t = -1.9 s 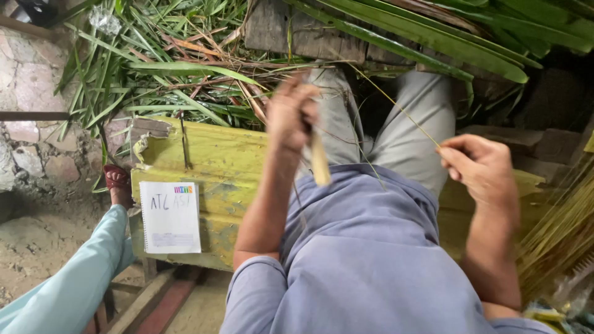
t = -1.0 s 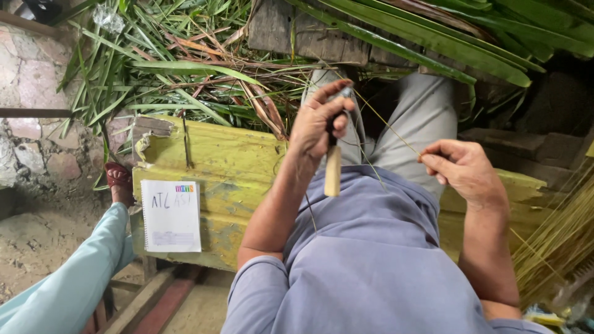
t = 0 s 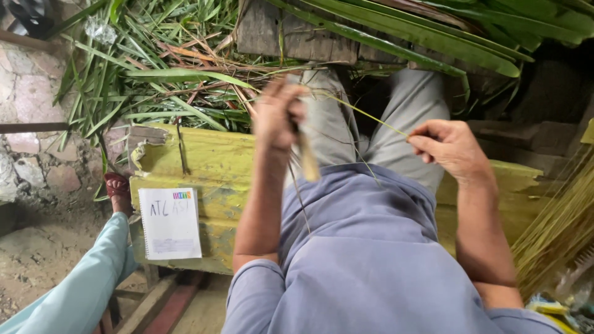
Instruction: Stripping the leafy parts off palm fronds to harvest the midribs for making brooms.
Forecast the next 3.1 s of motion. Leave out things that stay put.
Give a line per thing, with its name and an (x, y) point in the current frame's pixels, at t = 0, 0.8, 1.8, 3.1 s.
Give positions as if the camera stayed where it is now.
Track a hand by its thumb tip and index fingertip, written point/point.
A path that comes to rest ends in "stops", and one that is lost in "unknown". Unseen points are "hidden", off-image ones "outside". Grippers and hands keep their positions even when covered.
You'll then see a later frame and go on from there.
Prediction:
knife with wooden handle: (302, 141) (322, 151) (339, 161) (124, 177)
thin yellow palm midrib: (382, 122) (345, 100) (333, 94) (469, 5)
left hand: (295, 88)/(287, 71) (328, 103)/(325, 84) (355, 119)/(356, 107) (56, 150)/(54, 140)
right hand: (412, 142)/(411, 137) (404, 140)/(400, 136) (392, 139)/(389, 135) (471, 19)/(473, 12)

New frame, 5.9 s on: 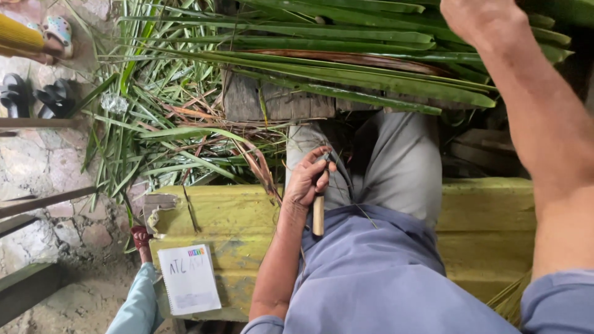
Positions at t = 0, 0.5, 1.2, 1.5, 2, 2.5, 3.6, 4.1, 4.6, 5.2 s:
knife with wooden handle: (319, 193) (321, 192) (326, 199) (328, 202) (337, 196) (323, 187) (334, 199) (332, 200) (334, 197) (323, 189)
green palm leaflet with midrib: hidden hidden (359, 54) (321, 94) (311, 99) (307, 127) (288, 113) (287, 110) (283, 112) (270, 121)
left hand: (322, 161)/(325, 148) (325, 159)/(328, 146) (332, 165)/(340, 152) (336, 166)/(343, 155) (340, 157)/(339, 149) (323, 145)/(319, 140) (336, 159)/(339, 147) (337, 160)/(340, 147) (338, 157)/(336, 147) (328, 153)/(322, 147)

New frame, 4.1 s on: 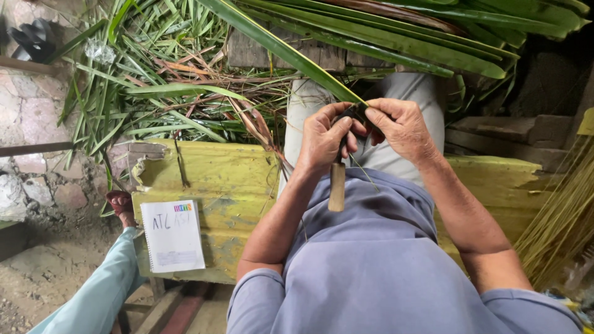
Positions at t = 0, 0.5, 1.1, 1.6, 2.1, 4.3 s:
knife with wooden handle: (339, 161) (340, 160) (329, 151) (315, 142) (331, 154) (232, 125)
green palm leaflet with midrib: (299, 60) (295, 62) (279, 72) (276, 73) (297, 91) (466, 85)
left hand: (347, 119)/(351, 106) (349, 116)/(346, 107) (338, 112)/(332, 106) (318, 103)/(312, 96) (335, 114)/(336, 121) (205, 105)/(204, 106)
right hand: (368, 112)/(361, 111) (365, 116)/(358, 113) (379, 126)/(369, 125) (389, 135)/(379, 130) (420, 143)/(415, 121) (570, 68)/(556, 60)

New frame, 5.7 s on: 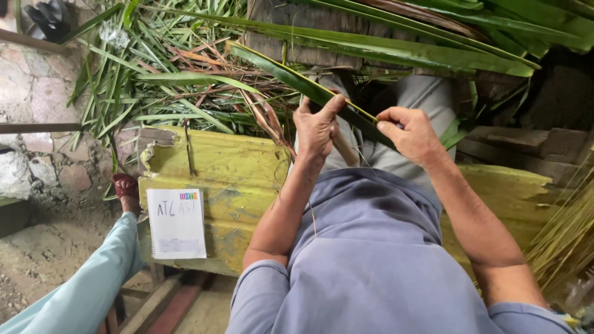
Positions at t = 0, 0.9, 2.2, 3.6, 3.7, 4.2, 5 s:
knife with wooden handle: (340, 141) (215, 99) (346, 162) (357, 176) (356, 176) (339, 159) (293, 123)
green palm leaflet with midrib: (348, 107) (361, 128) (362, 97) (371, 96) (371, 98) (368, 121) (407, 167)
left hand: (340, 96)/(327, 95) (165, 57)/(174, 49) (360, 121)/(365, 106) (376, 134)/(380, 120) (376, 135)/(380, 122) (350, 114)/(352, 102) (281, 85)/(272, 76)
right hand: (381, 127)/(377, 121) (416, 155)/(409, 153) (402, 143)/(396, 141) (395, 134)/(393, 131) (395, 135)/(394, 133) (394, 151)/(392, 148) (424, 176)/(420, 174)

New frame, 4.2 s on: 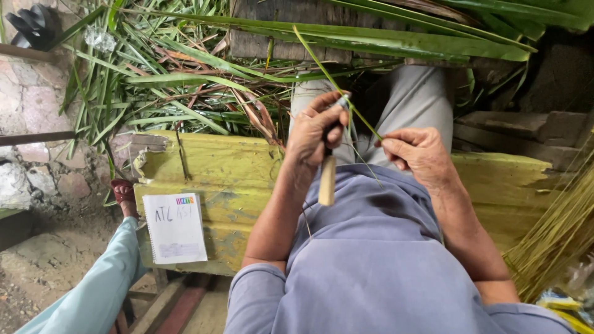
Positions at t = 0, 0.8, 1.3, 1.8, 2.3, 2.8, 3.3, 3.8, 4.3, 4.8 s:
knife with wooden handle: (329, 154) (282, 119) (353, 175) (356, 174) (362, 172) (342, 154) (342, 155) (304, 136) (265, 119) (355, 173)
green palm leaflet with midrib: (357, 113) (400, 159) (377, 92) (372, 99) (387, 118) (392, 133) (391, 136) (397, 150) (406, 144) (384, 131)
left hand: (339, 107)/(340, 95) (267, 80)/(257, 71) (372, 132)/(378, 114) (377, 133)/(381, 118) (378, 129)/(381, 115) (351, 110)/(352, 96) (353, 113)/(354, 99) (302, 88)/(300, 73) (254, 80)/(247, 79) (374, 133)/(378, 120)
right hand: (385, 143)/(383, 140) (417, 167)/(413, 165) (404, 132)/(402, 129) (396, 131)/(395, 131) (394, 124)/(391, 124) (394, 139)/(394, 137) (397, 146)/(395, 142) (402, 159)/(401, 157) (414, 154)/(411, 152) (389, 136)/(388, 137)

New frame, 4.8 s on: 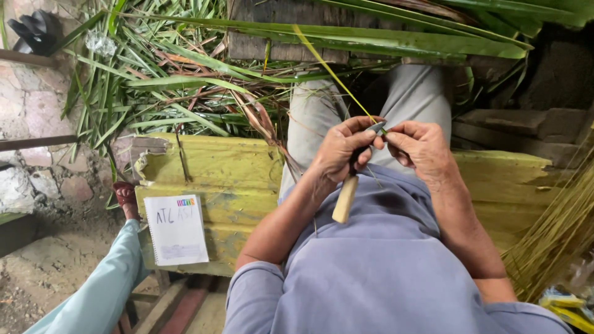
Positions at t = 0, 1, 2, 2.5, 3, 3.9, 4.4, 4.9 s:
knife with wooden handle: (354, 173) (283, 119) (308, 132) (292, 128) (339, 163) (315, 133) (349, 165) (346, 164)
green palm leaflet with midrib: (382, 130) (408, 152) (412, 145) (464, 101) (529, 46) (382, 115) (331, 84) (331, 85)
left hand: (372, 133)/(376, 119) (274, 82)/(261, 77) (299, 84)/(295, 71) (277, 86)/(277, 74) (356, 125)/(366, 108) (311, 89)/(314, 84) (363, 129)/(365, 113) (361, 127)/(361, 112)
right hand: (387, 135)/(386, 136) (415, 160)/(413, 156) (421, 153)/(419, 147) unknown

